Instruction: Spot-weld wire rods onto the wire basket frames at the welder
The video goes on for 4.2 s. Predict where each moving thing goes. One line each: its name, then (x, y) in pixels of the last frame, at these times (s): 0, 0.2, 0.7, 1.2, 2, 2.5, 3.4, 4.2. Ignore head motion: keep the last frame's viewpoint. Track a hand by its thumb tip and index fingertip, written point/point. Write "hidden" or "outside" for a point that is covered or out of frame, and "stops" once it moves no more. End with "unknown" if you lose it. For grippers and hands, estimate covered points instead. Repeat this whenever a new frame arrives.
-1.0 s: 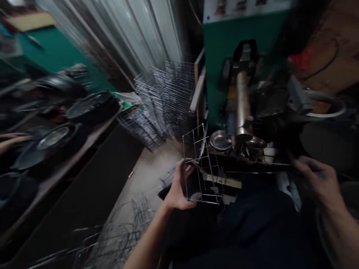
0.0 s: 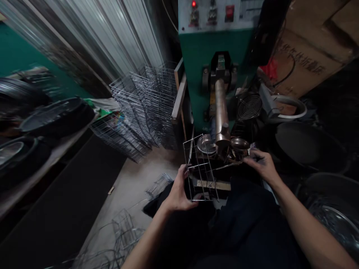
wire basket frame: (200, 169) (204, 167) (207, 163) (207, 162) (209, 161) (210, 160) (210, 157) (211, 156)
U-shaped wire rod: (221, 164) (218, 164) (220, 161) (220, 159) (223, 156) (224, 155) (223, 153) (233, 152)
left hand: (199, 196)/(189, 164) (201, 193)/(192, 162) (204, 187)/(197, 159) (206, 184)/(197, 157) (207, 183)/(200, 155) (208, 180)/(199, 153) stops

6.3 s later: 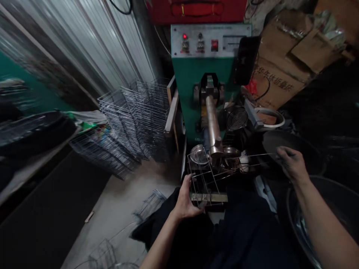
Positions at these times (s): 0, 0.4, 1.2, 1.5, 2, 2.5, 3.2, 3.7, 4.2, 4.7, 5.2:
wire basket frame: (205, 182) (206, 193) (204, 196) (206, 191) (207, 185) (207, 181) (207, 179) (206, 184) (198, 221) (206, 205) (207, 190)
U-shaped wire rod: hidden (223, 179) (223, 187) (220, 180) (220, 174) (219, 171) (220, 169) (220, 171) (223, 192) (221, 190) (220, 177)
left hand: (204, 202)/(194, 173) (203, 217)/(193, 184) (203, 223)/(192, 188) (204, 217)/(193, 185) (205, 208)/(196, 178) (205, 205)/(195, 175) (205, 202)/(196, 173) (205, 209)/(196, 177) outside/(184, 195) (204, 238)/(196, 196) (208, 219)/(196, 181)

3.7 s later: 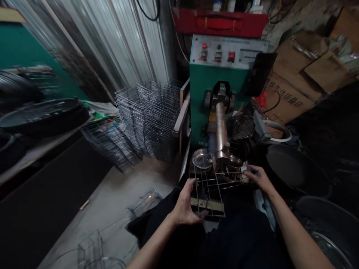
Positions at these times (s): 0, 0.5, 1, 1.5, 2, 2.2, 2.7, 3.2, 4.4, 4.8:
wire basket frame: (208, 188) (198, 223) (205, 210) (207, 194) (210, 188) (210, 187) (209, 184) (208, 181) (207, 173) (208, 173)
U-shaped wire rod: (222, 178) (222, 200) (220, 198) (222, 184) (222, 178) (222, 176) (222, 177) hidden hidden hidden
left hand: (203, 214)/(198, 180) outside/(185, 195) (200, 244)/(196, 199) (204, 225)/(198, 184) (206, 217)/(200, 179) (208, 215)/(200, 177) (207, 212)/(202, 177) (209, 209)/(200, 180) (209, 197)/(203, 171) (208, 197)/(202, 170)
right hand: (244, 172)/(245, 175) (247, 208)/(245, 202) (242, 195)/(241, 196) (237, 174)/(245, 179) (236, 168)/(244, 173) (236, 168)/(243, 172) (237, 167)/(243, 170) (232, 173)/(234, 175) (230, 164)/(234, 167) (246, 159)/(245, 163)

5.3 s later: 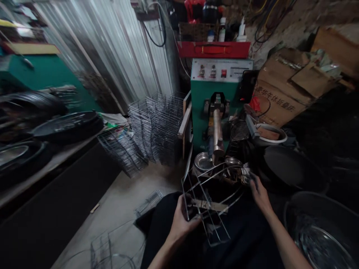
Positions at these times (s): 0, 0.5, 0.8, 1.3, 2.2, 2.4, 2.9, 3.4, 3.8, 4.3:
wire basket frame: (206, 209) outside outside outside outside outside (228, 263) (229, 260) (230, 255) (233, 254)
left hand: (199, 213)/(192, 194) outside/(168, 262) (192, 185)/(192, 179) (200, 177)/(200, 180) (207, 179)/(206, 183) (207, 177)/(206, 180) (205, 169)/(204, 172) stops
right hand: (250, 179)/(249, 173) (235, 180)/(229, 178) (226, 177)/(220, 175) (226, 175)/(224, 177) (231, 183)/(229, 181) (231, 181)/(229, 178) (227, 171)/(226, 171) (226, 170)/(225, 171) stops

